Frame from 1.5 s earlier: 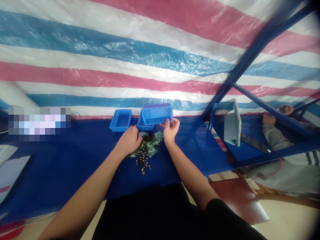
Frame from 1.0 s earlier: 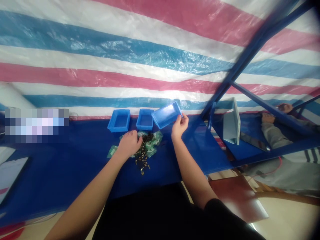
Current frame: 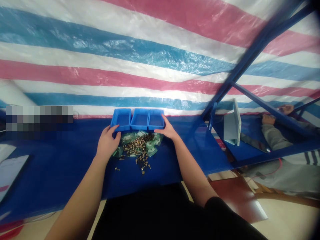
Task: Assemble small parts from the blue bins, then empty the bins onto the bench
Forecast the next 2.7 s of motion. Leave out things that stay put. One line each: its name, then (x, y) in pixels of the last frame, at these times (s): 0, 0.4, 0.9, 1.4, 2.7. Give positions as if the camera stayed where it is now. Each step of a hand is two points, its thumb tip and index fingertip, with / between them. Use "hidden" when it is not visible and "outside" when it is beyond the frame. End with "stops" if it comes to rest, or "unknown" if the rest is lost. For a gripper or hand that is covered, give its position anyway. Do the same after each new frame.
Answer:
pile of small brass and green parts: (138, 147) (138, 147) (138, 147) (138, 147) (137, 138)
left hand: (120, 133)/(119, 126) (123, 133)/(119, 124) (120, 132)/(116, 125) (120, 136)/(110, 123) (145, 145)/(139, 134)

